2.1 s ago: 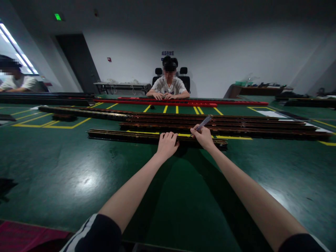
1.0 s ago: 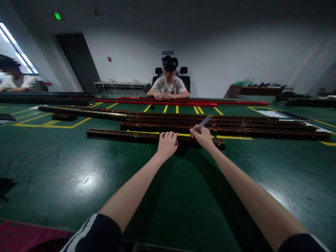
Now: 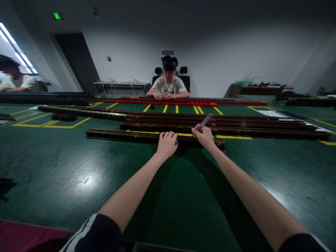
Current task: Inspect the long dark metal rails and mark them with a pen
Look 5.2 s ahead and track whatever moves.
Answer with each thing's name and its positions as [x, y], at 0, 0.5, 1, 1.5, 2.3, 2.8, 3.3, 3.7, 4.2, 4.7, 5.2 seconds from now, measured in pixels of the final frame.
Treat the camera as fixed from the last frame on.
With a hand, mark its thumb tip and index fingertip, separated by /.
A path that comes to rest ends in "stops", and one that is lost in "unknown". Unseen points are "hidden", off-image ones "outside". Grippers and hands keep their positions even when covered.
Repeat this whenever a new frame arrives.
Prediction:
long dark metal rail bundle: [155, 137] [155, 137] [152, 137] [149, 137] [149, 137] [149, 137] [149, 137] [147, 137] stops

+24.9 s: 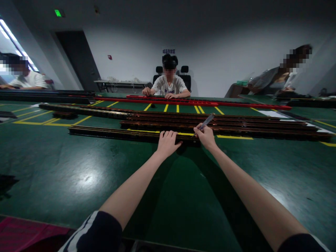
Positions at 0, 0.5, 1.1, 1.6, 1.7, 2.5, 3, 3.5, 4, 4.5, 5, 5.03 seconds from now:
gray marking pen: [206, 122] [205, 122] [204, 122] [208, 122] [208, 121] [207, 122] [209, 122] [212, 123] [214, 122] [212, 133] [192, 143] [191, 143]
left hand: [182, 141]/[178, 134] [181, 140]/[178, 135] [179, 139]/[177, 135] [179, 139]/[177, 134] [179, 140]/[178, 134] [179, 140]/[177, 135] [179, 140]/[177, 134] [179, 140]/[177, 134] [179, 140]/[178, 135] [179, 140]/[178, 135] [174, 139]/[177, 134] [174, 139]/[177, 134]
right hand: [193, 128]/[195, 131] [193, 128]/[195, 131] [192, 129]/[194, 132] [194, 127]/[197, 131] [195, 127]/[197, 131] [195, 128]/[197, 131] [197, 126]/[198, 131] [200, 126]/[202, 131] [202, 126]/[203, 131] [199, 128]/[199, 130] [185, 136]/[187, 138] [184, 136]/[186, 139]

